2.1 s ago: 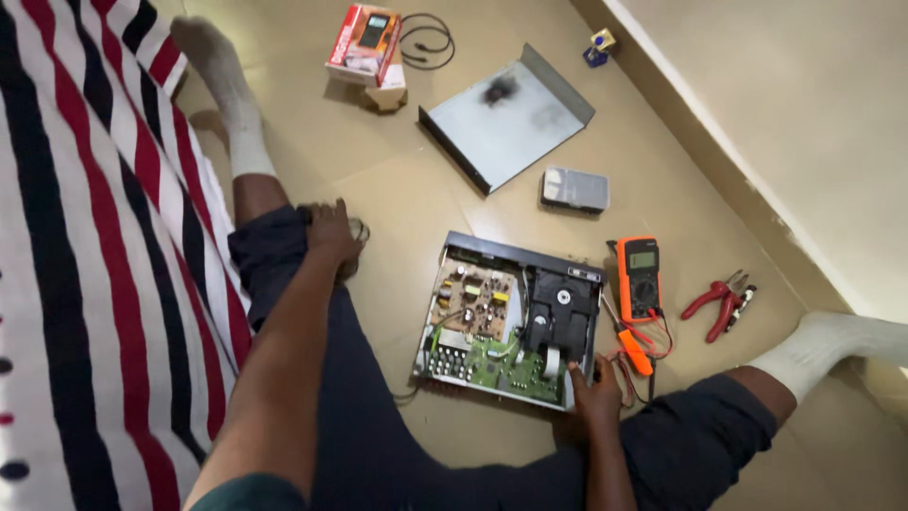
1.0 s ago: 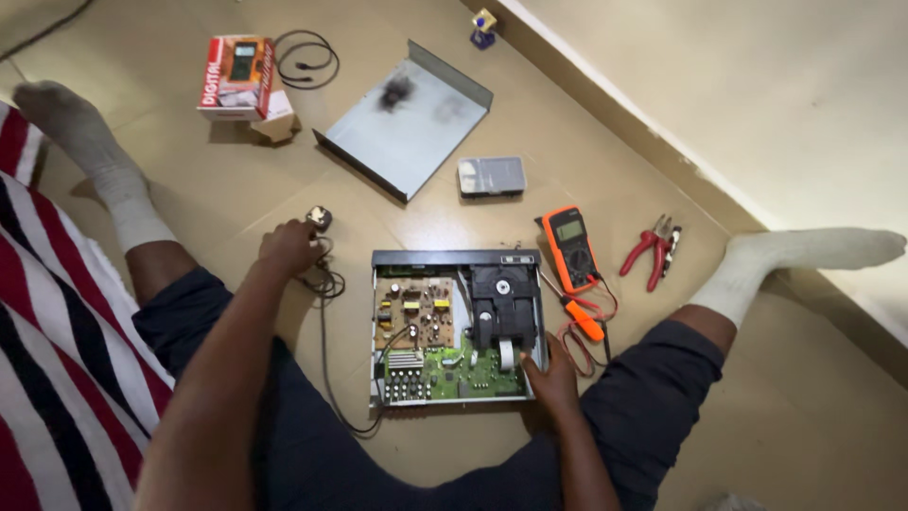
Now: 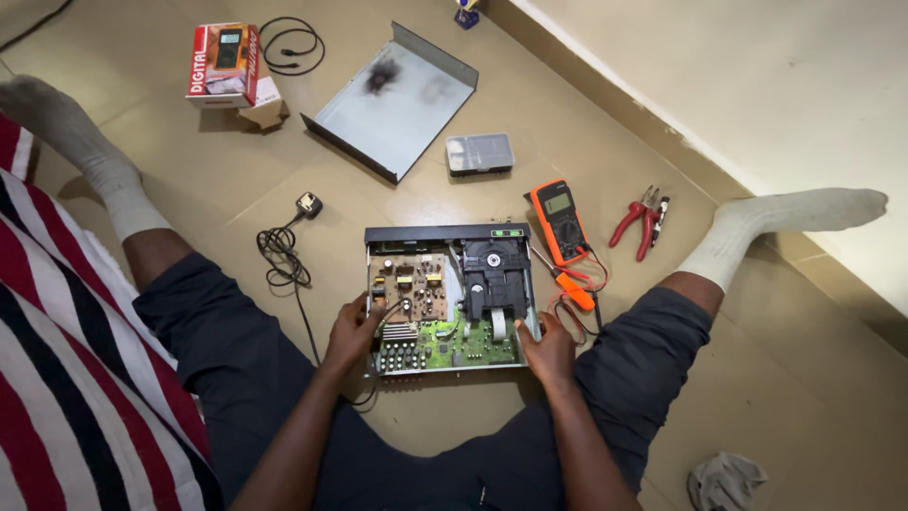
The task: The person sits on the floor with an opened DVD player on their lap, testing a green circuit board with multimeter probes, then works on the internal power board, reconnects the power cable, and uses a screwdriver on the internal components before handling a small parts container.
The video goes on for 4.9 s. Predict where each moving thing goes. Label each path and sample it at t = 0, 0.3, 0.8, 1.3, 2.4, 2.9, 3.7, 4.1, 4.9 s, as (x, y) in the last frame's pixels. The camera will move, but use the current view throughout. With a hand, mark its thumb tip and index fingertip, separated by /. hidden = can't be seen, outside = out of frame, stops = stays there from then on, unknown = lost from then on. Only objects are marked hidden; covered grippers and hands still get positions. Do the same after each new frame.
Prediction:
left hand: (385, 301)/(372, 287) (386, 295)/(377, 279) (372, 299)/(364, 291) (369, 301)/(372, 321) (389, 296)/(401, 277) (388, 293)/(396, 267) stops
right hand: (518, 323)/(533, 318) (520, 330)/(537, 321) (543, 331)/(551, 323) (541, 339)/(541, 344) (466, 280)/(460, 269) (471, 279)/(473, 280) (478, 277)/(469, 278) (474, 276)/(465, 277) (485, 281)/(479, 269)

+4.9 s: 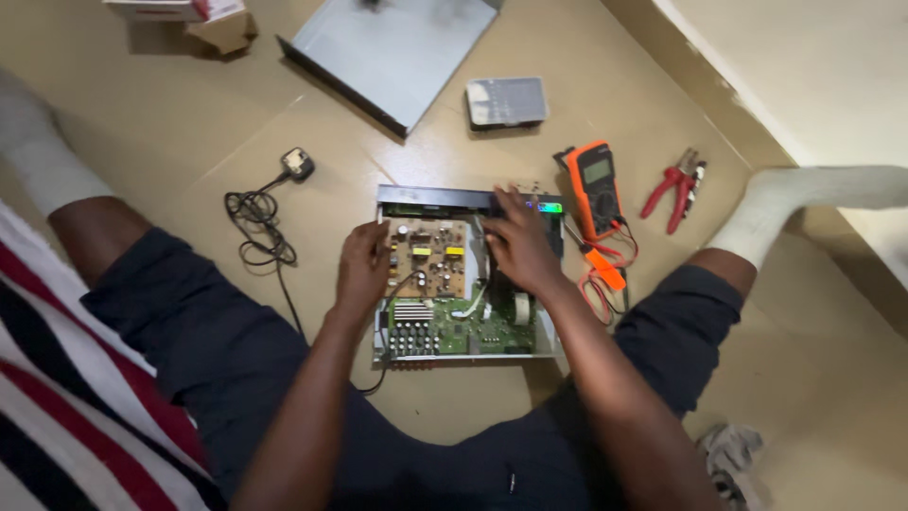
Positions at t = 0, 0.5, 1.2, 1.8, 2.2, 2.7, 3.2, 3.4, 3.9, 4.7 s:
opened DVD player: (467, 275) (464, 275) (453, 256) (445, 256) (433, 266) (424, 262) (416, 270) (418, 273) (427, 284) (445, 288)
left hand: (385, 245)/(387, 223) (369, 277)/(353, 246) (363, 279)/(348, 283) (339, 238)/(332, 250) (316, 213)/(313, 223) (346, 307)/(302, 309) (344, 287)/(345, 273) (335, 262)/(342, 253) (354, 284)/(346, 271) (359, 286)/(350, 276)
right hand: (491, 239)/(484, 226) (560, 274)/(565, 263) (527, 261)/(527, 258) (500, 293)/(497, 308) (461, 351)/(456, 350) (535, 251)/(538, 233) (514, 275)/(517, 269) (505, 303)/(507, 301) (518, 273)/(518, 266) (536, 192)/(535, 190)

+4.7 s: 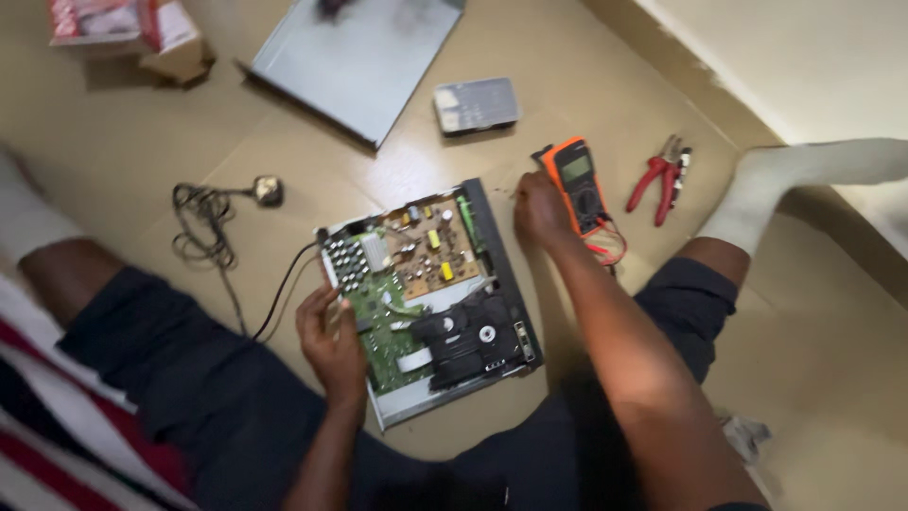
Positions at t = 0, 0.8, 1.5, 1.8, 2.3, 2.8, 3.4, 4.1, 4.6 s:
opened DVD player: (430, 302) (408, 282) stops
orange-handled screwdriver: (571, 247) (571, 247) (571, 247) (571, 247) (571, 247) (571, 247) (568, 244) (592, 281) (612, 312)
left hand: (347, 304)/(338, 295) (479, 334)/(484, 338) (465, 315)/(471, 322) (461, 306)/(472, 320) (361, 267)/(367, 264) (300, 269)/(312, 274) (354, 288)/(354, 287) (391, 283)/(387, 281) (420, 292)/(417, 291)
right hand: (522, 191)/(521, 190) (488, 347)/(488, 337) (466, 331)/(463, 321) (462, 325)/(459, 313) (472, 314)/(471, 305) (498, 292)/(498, 283) (567, 254)/(576, 238) (573, 241)/(574, 239) (651, 286)/(631, 277)

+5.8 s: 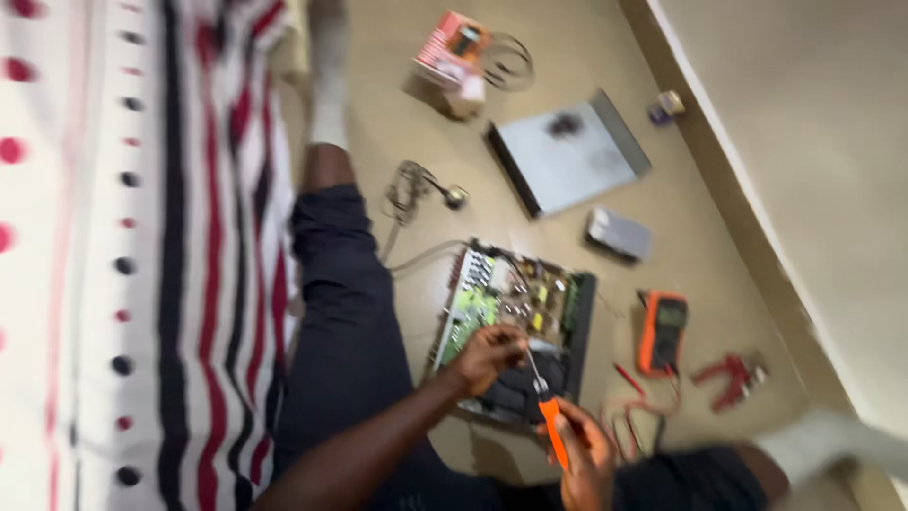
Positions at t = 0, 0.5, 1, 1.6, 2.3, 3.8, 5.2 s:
orange-handled screwdriver: (549, 416) (550, 392) (549, 385) (554, 422) (554, 423) (570, 410) (610, 305)
left hand: (519, 343)/(523, 338) (529, 326)/(536, 325) (532, 322)/(538, 320) (534, 346)/(539, 347) (522, 348)/(530, 349) (545, 384)/(554, 381) (499, 310)/(497, 298)
right hand: (560, 420)/(556, 403) (543, 391)/(552, 373) (543, 376)/(540, 365) (546, 428)/(552, 409) (535, 430)/(542, 410) (549, 420)/(562, 412) (605, 318)/(612, 308)

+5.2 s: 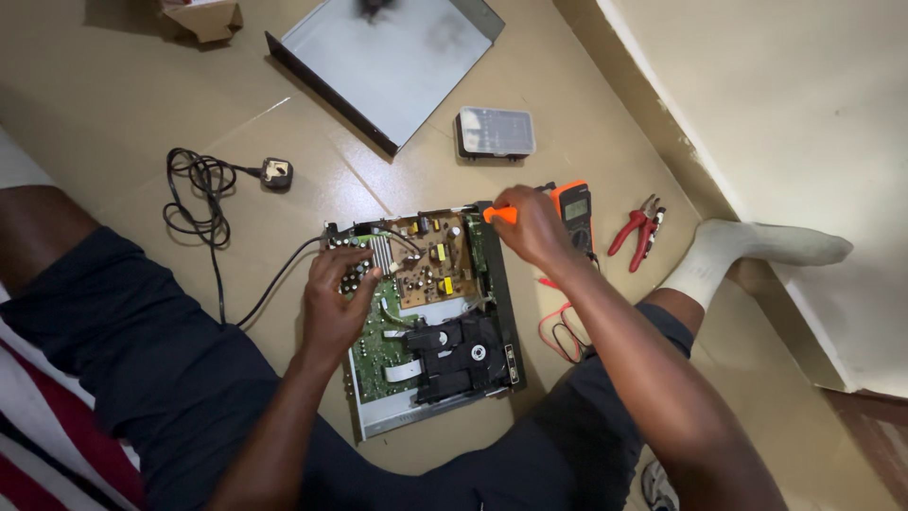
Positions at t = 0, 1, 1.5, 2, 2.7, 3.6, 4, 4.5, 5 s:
orange-handled screwdriver: (497, 214) (478, 201) (480, 191) (478, 190) (484, 190) (481, 195) (469, 194) (478, 183) (466, 190)
left hand: (377, 273)/(368, 258) (469, 214)/(462, 201) (471, 210)/(471, 186) (476, 207)/(475, 188) (484, 203)/(489, 175) (483, 209)/(496, 157) (472, 206)/(473, 155) (480, 188)/(486, 167) (466, 205)/(477, 181)
right hand: (495, 219)/(499, 204) (478, 208)/(478, 171) (475, 197)/(488, 183) (472, 195)/(493, 190) (483, 196)/(482, 167) (479, 201)/(484, 179) (481, 204)/(475, 187) (479, 187)/(486, 170) (459, 195)/(476, 186)

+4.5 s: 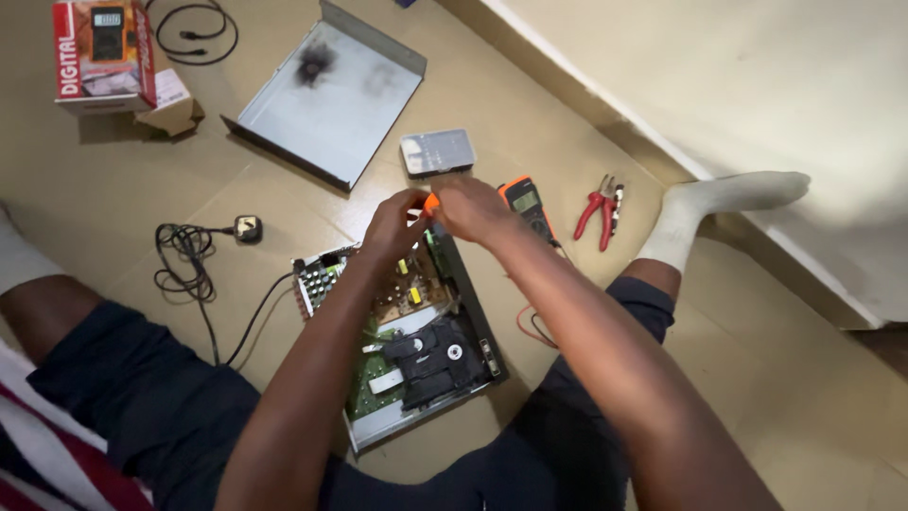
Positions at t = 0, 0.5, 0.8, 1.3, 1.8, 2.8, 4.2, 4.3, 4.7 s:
orange-handled screwdriver: (430, 206) (423, 215) (421, 243) (493, 326) (464, 354) (517, 295) (489, 303) stops
red multimeter probe: (518, 279) (518, 279) (518, 279) (518, 279) (518, 279) (518, 279) (538, 293) (557, 275) (536, 325)
left hand: (434, 210)/(436, 191) (426, 228)/(431, 205) (436, 248)/(430, 228) (498, 325)/(488, 312) (468, 358)/(460, 344) (503, 351)/(500, 325) (339, 347)/(313, 321) (330, 345)/(297, 320) (497, 339)/(495, 327)
right hand: (433, 210)/(437, 193) (417, 221)/(432, 210) (513, 294)/(511, 291) (521, 233)/(532, 223) (519, 236)/(519, 221) (499, 298)/(501, 282) (541, 281)/(543, 271) (555, 275)/(558, 266) (562, 355)/(571, 319)

